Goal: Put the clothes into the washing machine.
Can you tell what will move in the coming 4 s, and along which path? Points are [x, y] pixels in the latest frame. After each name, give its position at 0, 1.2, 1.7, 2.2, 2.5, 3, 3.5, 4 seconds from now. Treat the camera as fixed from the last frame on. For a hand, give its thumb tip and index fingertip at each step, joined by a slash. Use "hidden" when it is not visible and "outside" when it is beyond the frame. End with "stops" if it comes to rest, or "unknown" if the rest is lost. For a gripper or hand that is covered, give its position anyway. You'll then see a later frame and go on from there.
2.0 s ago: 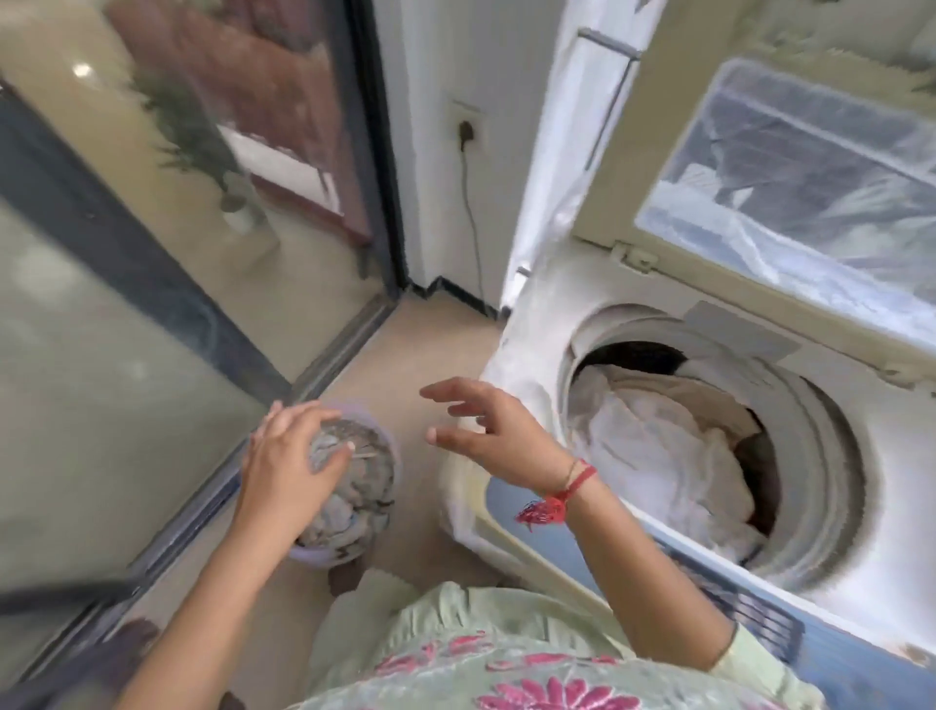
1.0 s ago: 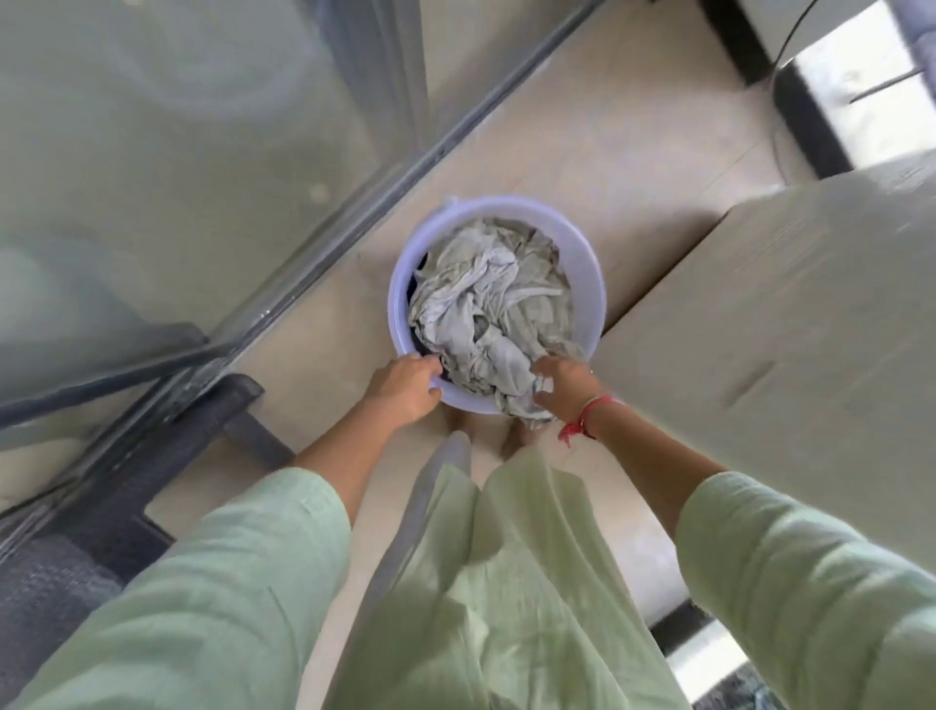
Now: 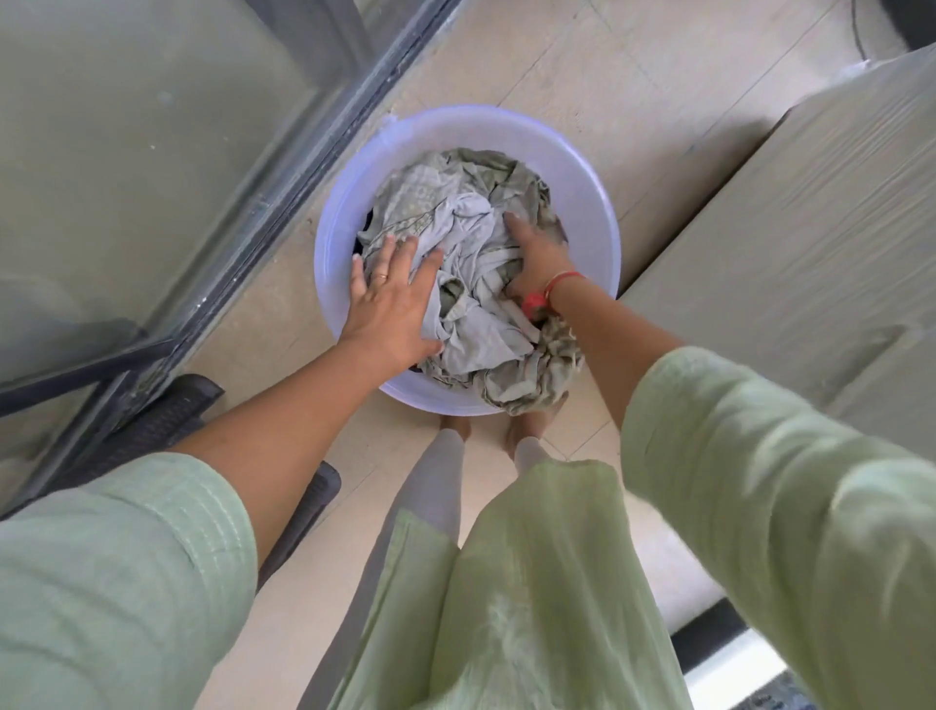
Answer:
grey-beige bedsheet: [468, 278] [530, 252] [563, 279] [811, 304] outside hidden hidden hidden
left hand: [441, 338]/[434, 242] [440, 163]/[249, 113] [678, 214]/[626, 92] unknown
right hand: [521, 289]/[513, 216] [835, 226]/[900, 238] unknown

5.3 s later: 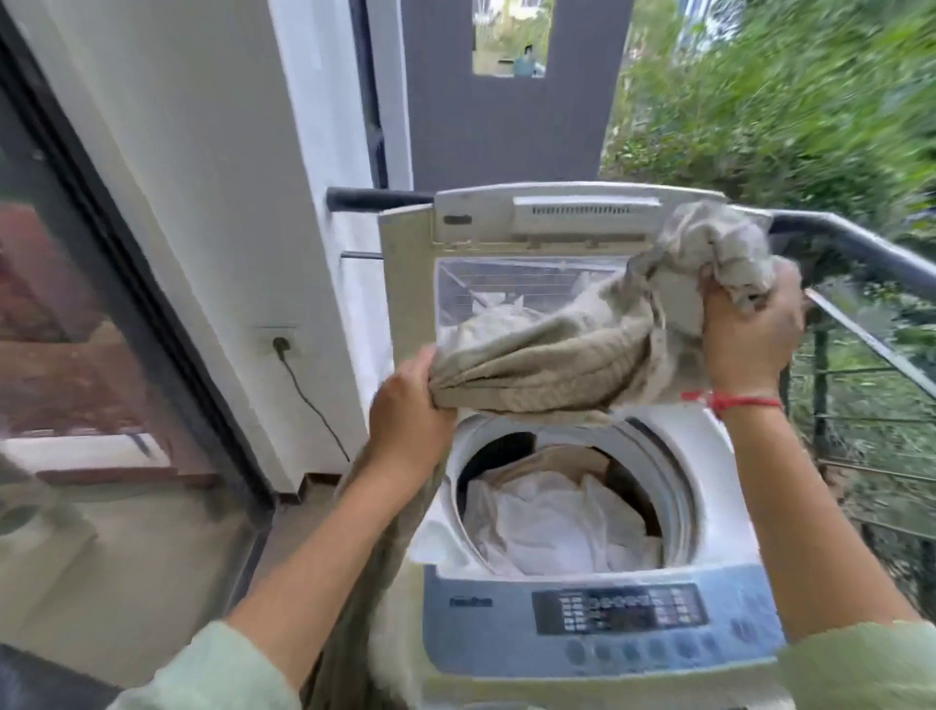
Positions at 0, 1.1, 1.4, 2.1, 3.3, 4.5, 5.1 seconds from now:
grey-beige bedsheet: [563, 359] [369, 552] [378, 523] [533, 443] [447, 508] [428, 537] [401, 580]
left hand: [461, 386]/[462, 368] [346, 620]/[267, 573] [223, 572]/[225, 546] [506, 478]/[482, 447] [299, 588]/[315, 561] [358, 627]/[301, 515] [345, 617]/[293, 568]
right hand: [697, 291]/[720, 294] [329, 477]/[314, 483] [394, 435]/[363, 428] [641, 383]/[647, 383] [365, 564]/[355, 525] [472, 467]/[465, 454] [347, 550]/[337, 542]

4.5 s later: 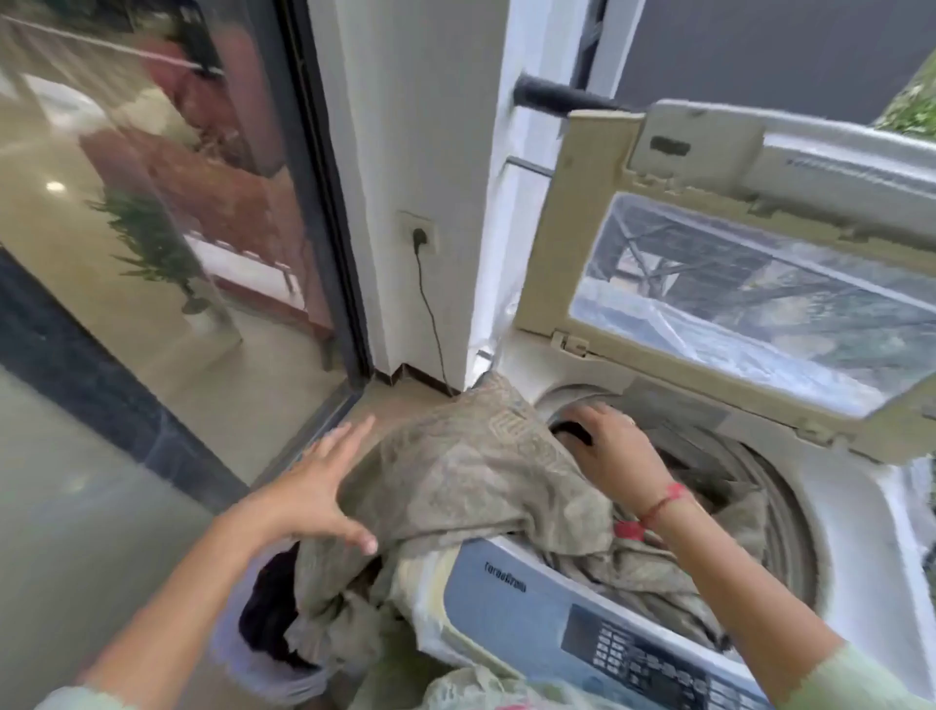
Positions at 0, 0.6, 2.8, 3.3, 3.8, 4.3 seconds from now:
grey-beige bedsheet: [483, 490] [443, 514] [576, 479] [549, 469] [667, 394] [552, 471]
left hand: [386, 545]/[374, 414] [384, 517]/[356, 452] [519, 472]/[498, 401] [405, 509]/[382, 464] [611, 403]/[632, 351] [523, 436]/[531, 401]
right hand: [557, 444]/[554, 426] [404, 465]/[398, 453] [665, 531]/[647, 516] [424, 440]/[441, 413] [863, 374]/[877, 361] [633, 554]/[627, 509]

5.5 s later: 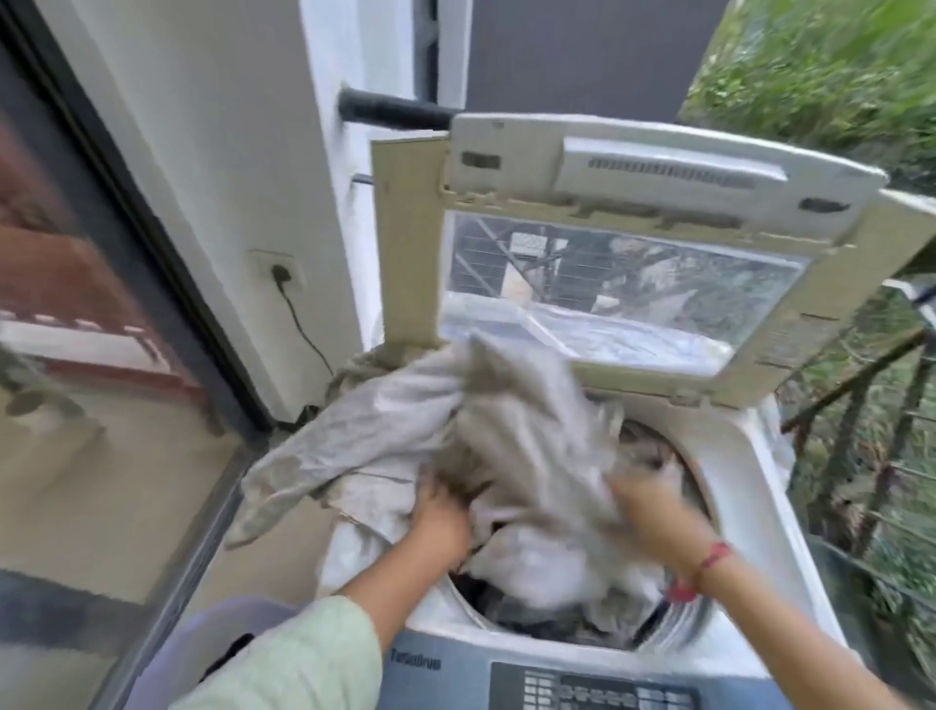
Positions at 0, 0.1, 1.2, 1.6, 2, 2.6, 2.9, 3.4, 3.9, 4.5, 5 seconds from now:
grey-beige bedsheet: [505, 454] [503, 491] [541, 546] [558, 528] [540, 526] [513, 541] [522, 538] [534, 552] [528, 527] stops
black garment: [234, 651] [234, 651] [234, 651] [234, 651] [234, 651] [234, 651] [234, 651] [234, 651] [234, 651] [234, 651] [217, 702]
left hand: [471, 543]/[465, 539] [467, 564]/[455, 550] [489, 559]/[473, 514] [566, 580]/[531, 538] [550, 547]/[551, 480] [489, 537]/[485, 493] [496, 533]/[489, 483] [505, 504]/[502, 441] [163, 685]/[164, 646] outside outside
right hand: [619, 558]/[614, 489] [624, 593]/[608, 519] [567, 577]/[581, 488] [597, 532]/[580, 464] [564, 587]/[561, 500] [530, 591]/[530, 504] [535, 586]/[525, 511] [543, 546]/[521, 488] [239, 641]/[250, 560] outside outside/[238, 699]

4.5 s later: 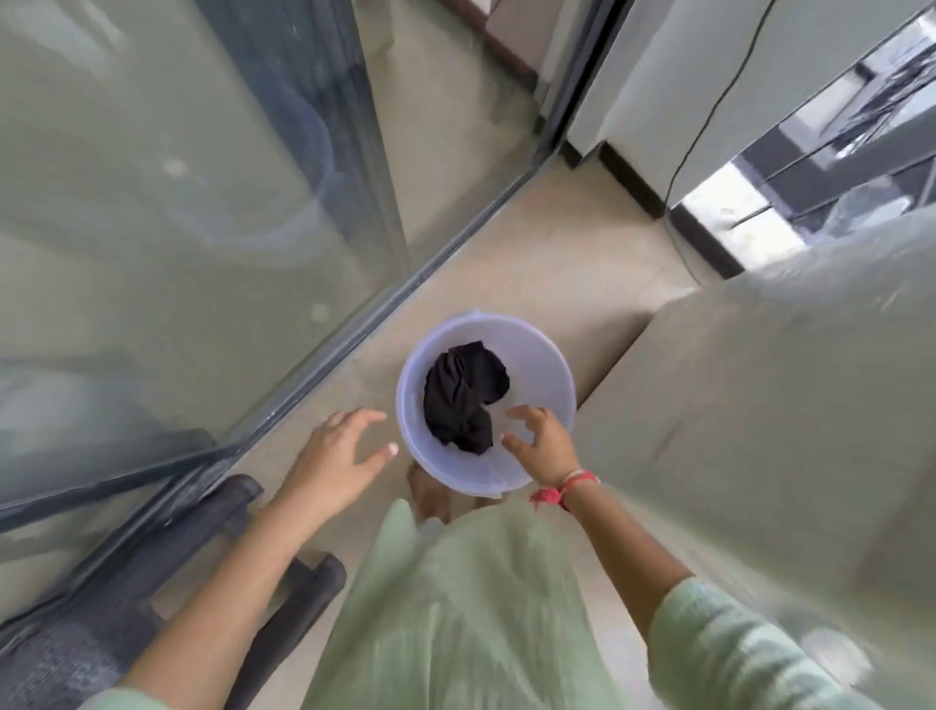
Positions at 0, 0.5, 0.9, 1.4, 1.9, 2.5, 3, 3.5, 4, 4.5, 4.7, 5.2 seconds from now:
black garment: [464, 395] [457, 385] [485, 402] [727, 440] outside hidden outside outside outside outside outside outside
left hand: [390, 443]/[380, 413] [403, 394]/[395, 364] [409, 456]/[398, 421] [516, 458]/[484, 332] [917, 222]/[885, 221] unknown
right hand: [501, 442]/[506, 419] [452, 400]/[469, 392] [537, 405]/[531, 388] outside unknown

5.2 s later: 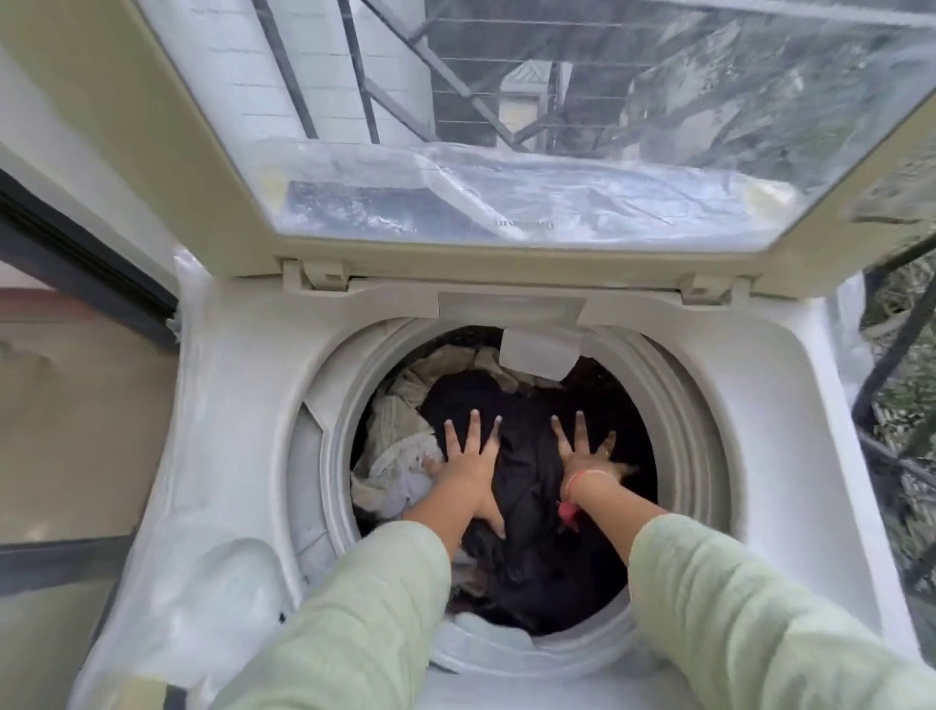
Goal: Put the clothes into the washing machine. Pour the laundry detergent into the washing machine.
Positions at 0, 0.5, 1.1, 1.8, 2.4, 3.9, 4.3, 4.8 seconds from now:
black garment: [526, 490] [505, 539] stops
grey detergent drawer: [509, 309] [509, 309] [509, 309] [509, 309] [509, 309] [511, 326] [510, 341] [496, 463]
left hand: [505, 539]/[497, 420] [434, 518]/[454, 478] outside outside [375, 544]/[367, 494] [337, 574]/[334, 533] [339, 579]/[337, 533] [277, 618]/[244, 563]
right hand: [562, 510]/[559, 414] [551, 535]/[556, 472] outside outside [562, 505]/[553, 506] [515, 341]/[502, 351] [507, 369]/[509, 377] [369, 657]/[367, 614]

